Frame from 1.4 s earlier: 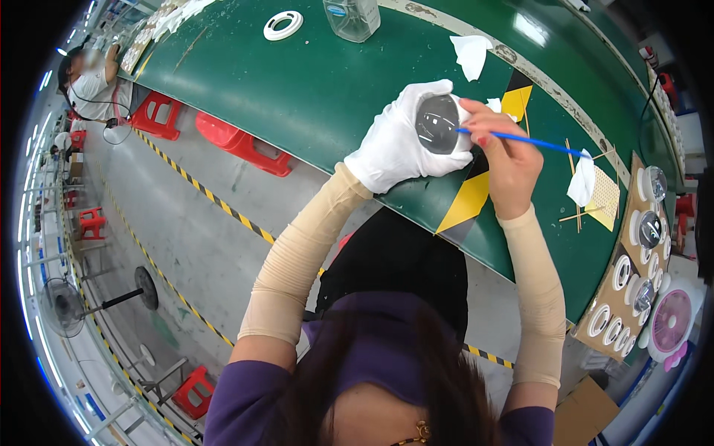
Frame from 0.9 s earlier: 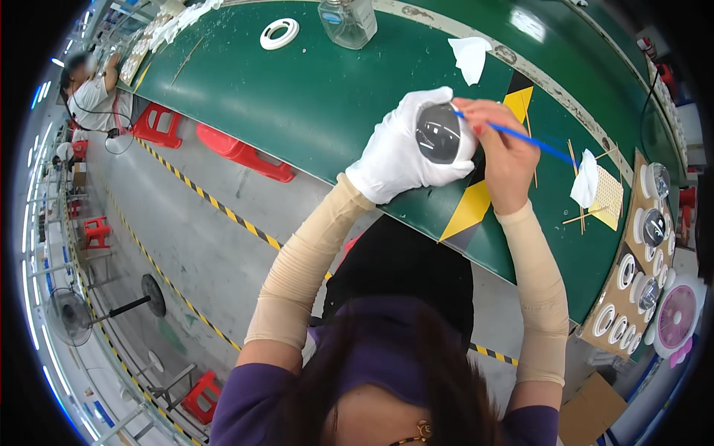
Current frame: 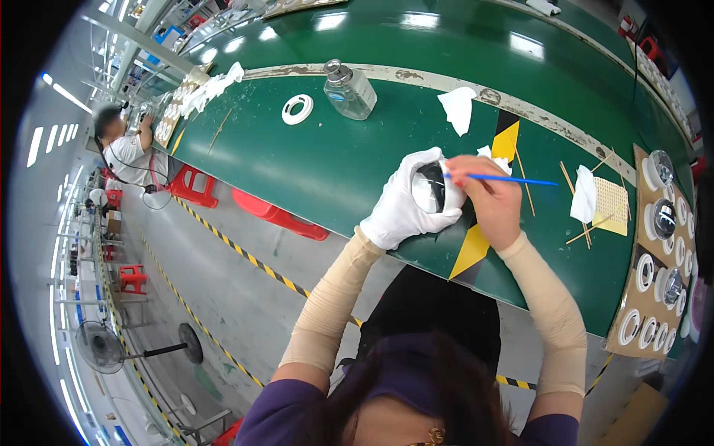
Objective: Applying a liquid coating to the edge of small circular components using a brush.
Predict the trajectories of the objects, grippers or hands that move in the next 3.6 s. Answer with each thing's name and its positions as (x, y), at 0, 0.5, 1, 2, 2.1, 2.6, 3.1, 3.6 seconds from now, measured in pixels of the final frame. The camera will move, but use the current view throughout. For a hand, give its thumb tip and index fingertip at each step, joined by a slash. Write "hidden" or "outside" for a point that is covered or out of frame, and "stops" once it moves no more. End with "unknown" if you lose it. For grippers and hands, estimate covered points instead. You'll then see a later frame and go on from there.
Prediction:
clear dome with white rim: (435, 187) (438, 185) (438, 183) (439, 182) (442, 181) (449, 184) (452, 188) (441, 185)
thin blue brush: (501, 178) (505, 179) (479, 196) (482, 183) (502, 184) (517, 216) (451, 294) hidden
left hand: (456, 212)/(433, 153) (456, 213)/(433, 151) (460, 208)/(435, 151) (459, 206)/(434, 149) (458, 205)/(433, 149) (471, 204)/(428, 151) (473, 205)/(429, 156) (414, 183)/(385, 153)
right hand: (457, 180)/(452, 178) (467, 165)/(464, 158) (453, 177)/(454, 175) (462, 152)/(462, 154) (473, 149)/(465, 156) (477, 212)/(475, 199) (492, 181)/(488, 165) (456, 294)/(475, 276)

